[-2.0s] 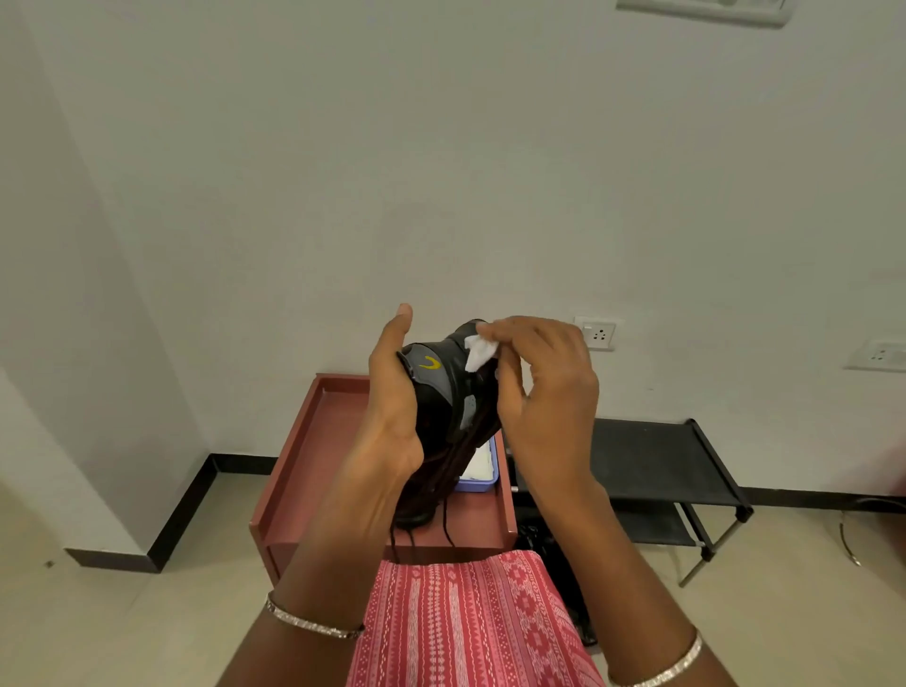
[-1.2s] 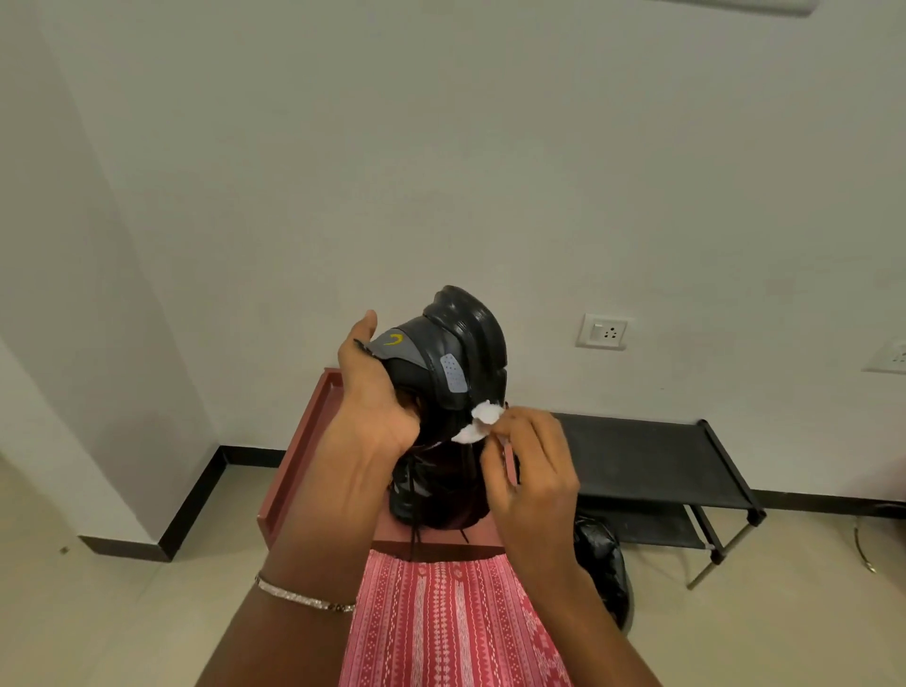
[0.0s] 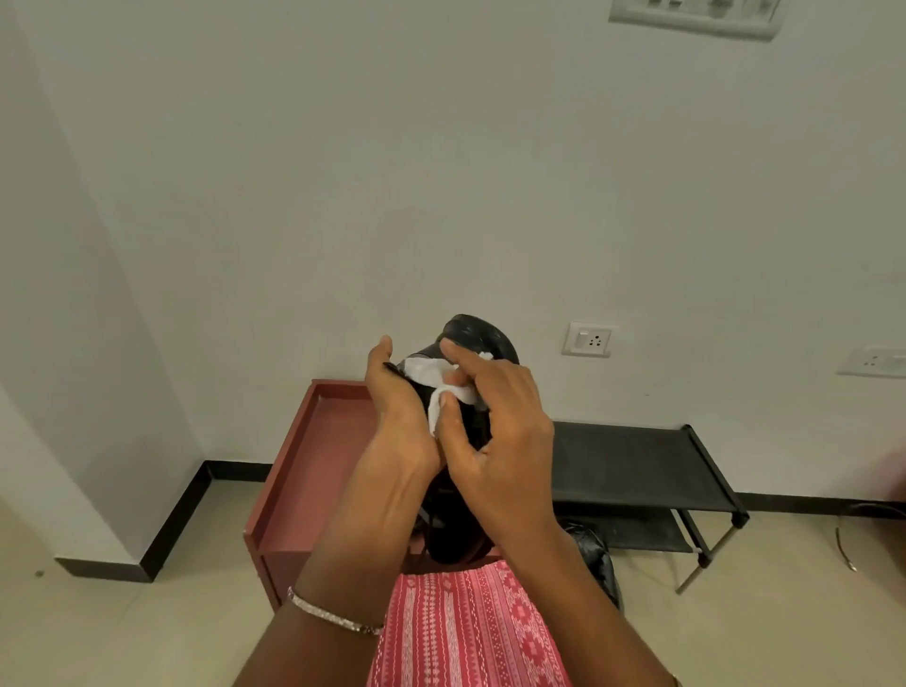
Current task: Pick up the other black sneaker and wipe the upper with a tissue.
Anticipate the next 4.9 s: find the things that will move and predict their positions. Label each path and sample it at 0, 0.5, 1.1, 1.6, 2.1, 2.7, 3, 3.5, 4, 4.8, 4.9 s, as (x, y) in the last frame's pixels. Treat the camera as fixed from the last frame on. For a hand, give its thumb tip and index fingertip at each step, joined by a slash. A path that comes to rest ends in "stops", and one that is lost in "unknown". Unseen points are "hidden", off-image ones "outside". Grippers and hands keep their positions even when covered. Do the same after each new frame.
black sneaker with yellow heel logo: (456, 425) (444, 404) (438, 389) (427, 394) (425, 398) (422, 408) (435, 444) (433, 430) (432, 449) (426, 451) (412, 445)
crumpled white tissue: (435, 382) (441, 402) (440, 400) (431, 400) (432, 421) (414, 458) (420, 371) (451, 371) (452, 392) (445, 397) (451, 432)
left hand: (403, 335)/(462, 360) (386, 319)/(448, 332) (374, 324)/(428, 326) (368, 336)/(415, 330) (353, 372)/(378, 345) (336, 383)/(364, 350) (366, 372)/(401, 350) (367, 360)/(401, 363) (374, 382)/(401, 388) (360, 390)/(378, 389) (348, 392)/(363, 391)
right hand: (450, 397)/(451, 348) (464, 401)/(457, 377) (459, 404)/(456, 384) (453, 403)/(447, 383) (438, 438)/(437, 414) (435, 462)/(424, 447) (445, 372)/(427, 355) (466, 370)/(456, 356) (472, 393)/(460, 384) (474, 401)/(460, 390) (480, 437)/(468, 429)

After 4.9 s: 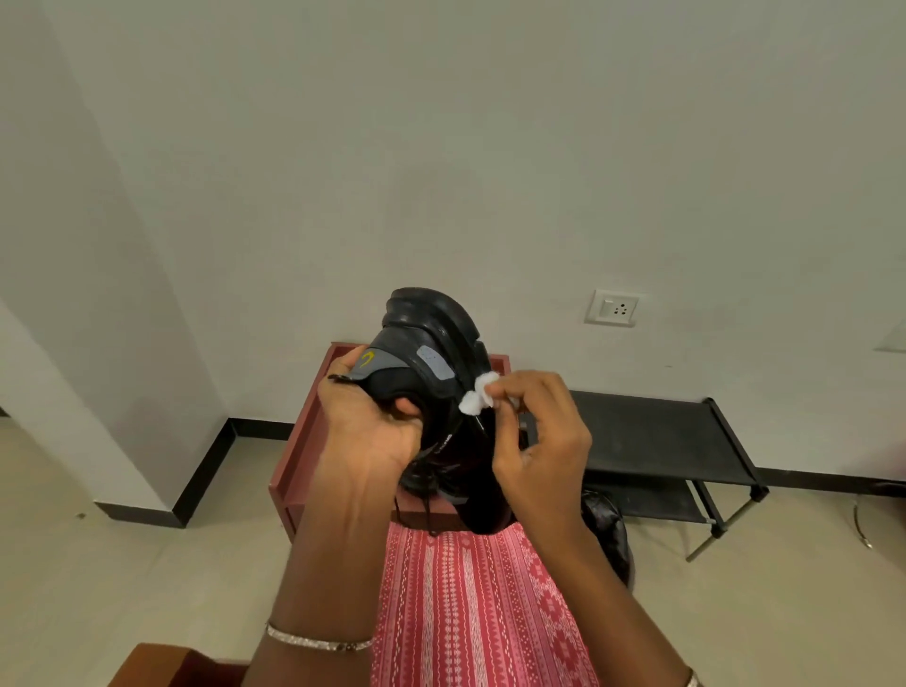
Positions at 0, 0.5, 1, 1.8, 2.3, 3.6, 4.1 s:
black sneaker with yellow heel logo: (439, 405) (456, 418) (458, 417) (450, 415) (463, 425) (444, 413) (456, 405)
crumpled white tissue: (478, 394) (441, 364) (466, 375) (499, 422) (472, 393) (426, 396) (480, 386)
left hand: (374, 350)/(389, 350) (401, 363)/(431, 364) (405, 366)/(435, 372) (374, 360)/(389, 363) (402, 370)/(433, 365) (400, 381)/(434, 378) (389, 361)/(406, 359)
right hand: (508, 399)/(496, 391) (478, 372)/(459, 357) (491, 369)/(472, 358) (523, 424)/(512, 416) (499, 387)/(488, 379) (461, 391)/(451, 381) (506, 377)/(482, 364)

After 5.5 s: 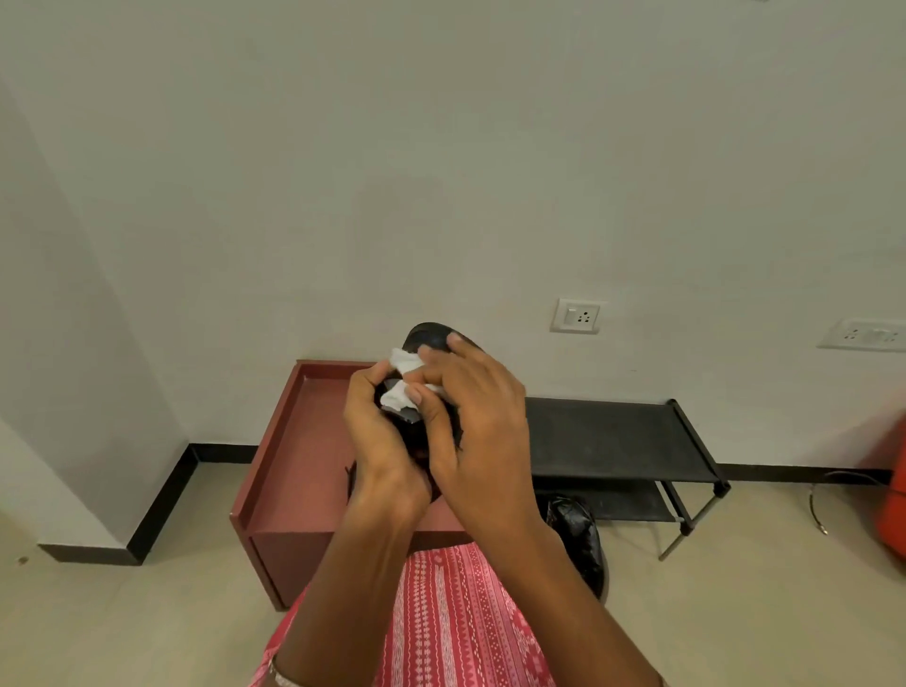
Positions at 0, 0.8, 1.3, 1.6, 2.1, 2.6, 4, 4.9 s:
black sneaker with yellow heel logo: (422, 414) (424, 392) (415, 400) (417, 417) (422, 422) (415, 410) (405, 385) (423, 412)
crumpled white tissue: (403, 381) (384, 413) (394, 376) (396, 360) (423, 370) (439, 372) (409, 410) (429, 375)
left hand: (396, 363)/(436, 374) (389, 350)/(431, 380) (389, 347)/(422, 372) (405, 351)/(436, 369) (399, 362)/(426, 371) (368, 345)/(386, 352) (347, 367)/(367, 348) (358, 383)/(369, 367)
right hand: (426, 383)/(419, 369) (425, 428)/(396, 400) (431, 407)/(408, 385) (451, 378)/(418, 352) (462, 375)/(445, 366) (480, 364)/(458, 363) (433, 431)/(416, 421) (460, 375)/(444, 361)

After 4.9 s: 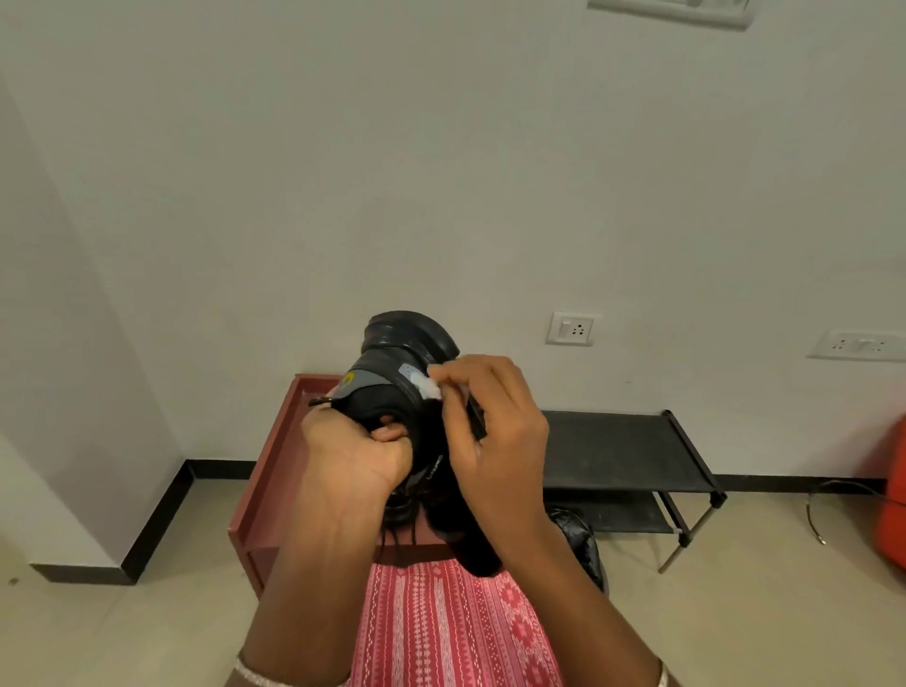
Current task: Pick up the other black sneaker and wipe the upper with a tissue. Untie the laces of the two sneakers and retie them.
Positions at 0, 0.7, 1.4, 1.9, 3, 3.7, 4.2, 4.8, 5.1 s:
black sneaker with yellow heel logo: (422, 422) (430, 435) (404, 424) (397, 425) (350, 387) (334, 442) (330, 454) stops
crumpled white tissue: (428, 385) (424, 353) (446, 402) (420, 403) (470, 456) (447, 474) (446, 448) (524, 435) (580, 462)
left hand: (359, 394)/(370, 379) (378, 382)/(400, 368) (340, 380)/(346, 371) (351, 392)/(361, 381) (392, 394)/(379, 396) (340, 484)/(330, 467) (345, 483)/(338, 464) (459, 421)/(461, 427) (569, 462)/(577, 461)
right hand: (458, 385)/(442, 372) (463, 359)/(450, 349) (465, 423)/(454, 417) (432, 420)/(424, 399) (481, 472)/(475, 459) (457, 489)/(447, 474) (454, 451)/(452, 438) (526, 449)/(531, 425) (578, 477)/(584, 462)

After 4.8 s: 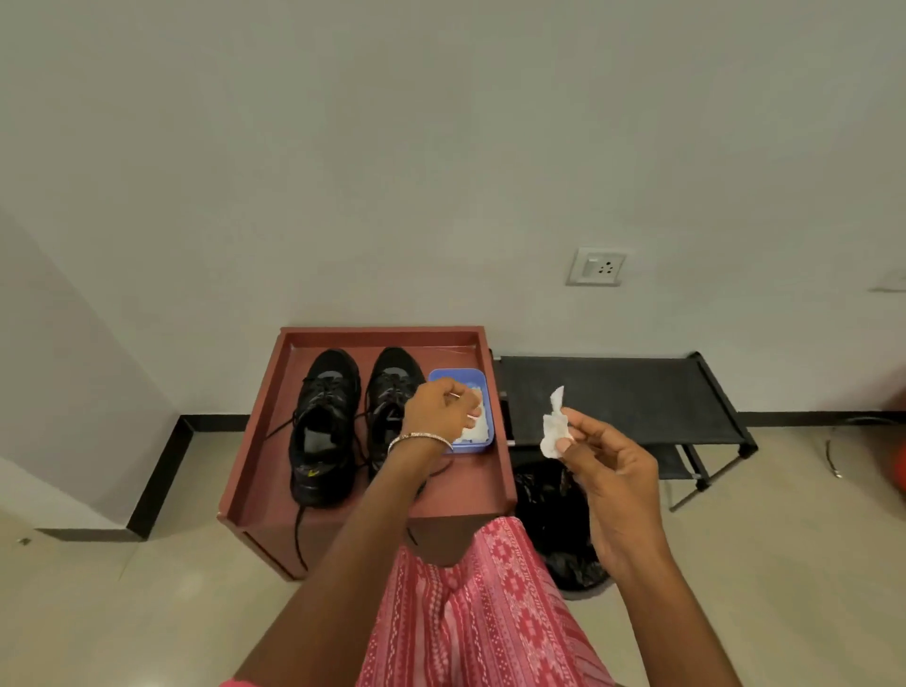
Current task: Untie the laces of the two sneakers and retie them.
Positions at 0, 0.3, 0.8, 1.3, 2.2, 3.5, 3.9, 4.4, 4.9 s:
crumpled white tissue: (555, 426) (624, 456) (587, 501) (544, 512) hidden hidden hidden hidden hidden
black lace-up sneaker: (392, 404) (392, 404) (392, 404) (392, 404) (392, 418) (395, 430) stops
left hand: (471, 399)/(474, 405) (608, 453)/(617, 451) (552, 469)/(567, 470) (476, 437)/(485, 433) (365, 440)/(357, 412) (381, 412)/(380, 406) (385, 413)/(384, 406) (390, 414)/(391, 405) (385, 405)/(390, 403)
right hand: (558, 443)/(564, 413) (621, 474)/(627, 453) (598, 510)/(602, 501) (570, 488)/(561, 476) (418, 441)/(422, 427) (410, 408)/(400, 407) (408, 410)/(401, 405) (411, 402)/(406, 402) (410, 401)/(409, 403)

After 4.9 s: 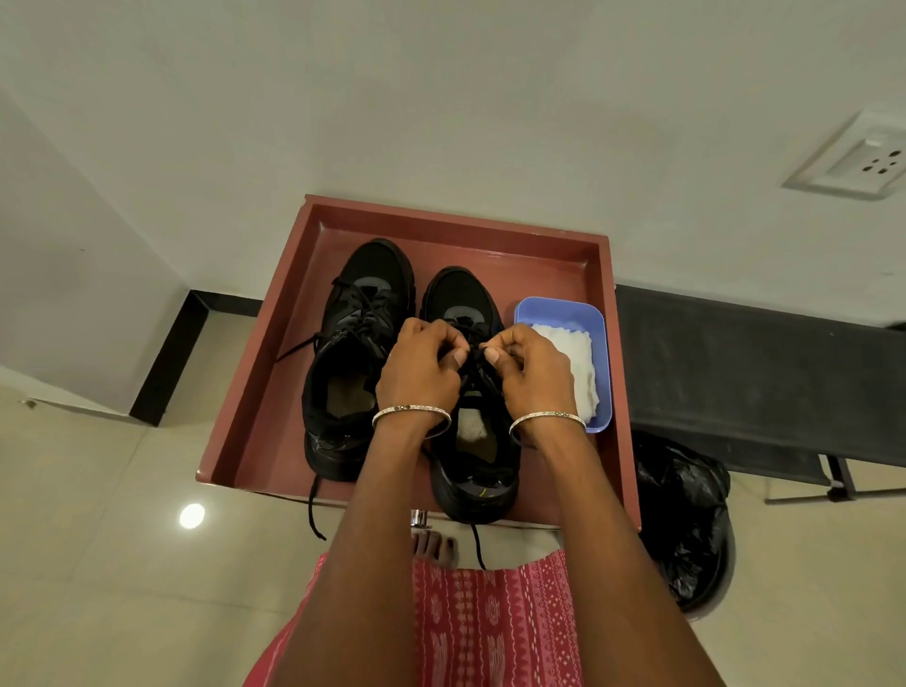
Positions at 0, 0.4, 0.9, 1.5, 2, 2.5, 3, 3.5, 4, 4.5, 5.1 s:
black lace-up sneaker: (470, 391) (469, 391) (467, 389) (461, 372) (460, 372) (462, 372) stops
left hand: (456, 350)/(463, 349) (453, 359)/(460, 350) (459, 375)/(445, 325) (468, 380)/(439, 325) (467, 377)/(444, 335) (472, 372)/(455, 335) (452, 339)/(459, 339) (448, 352)/(461, 345) (437, 329)/(439, 329) (446, 333)/(446, 334) (463, 378)/(443, 351)
right hand: (493, 348)/(490, 350) (490, 359)/(487, 354) (492, 360)/(492, 349) (491, 341)/(482, 342) (488, 346)/(481, 343) (491, 342)/(484, 341) (490, 343)/(486, 343) (495, 343)/(492, 345) (497, 344)/(493, 347) (495, 342)/(490, 343) (512, 366)/(504, 368)

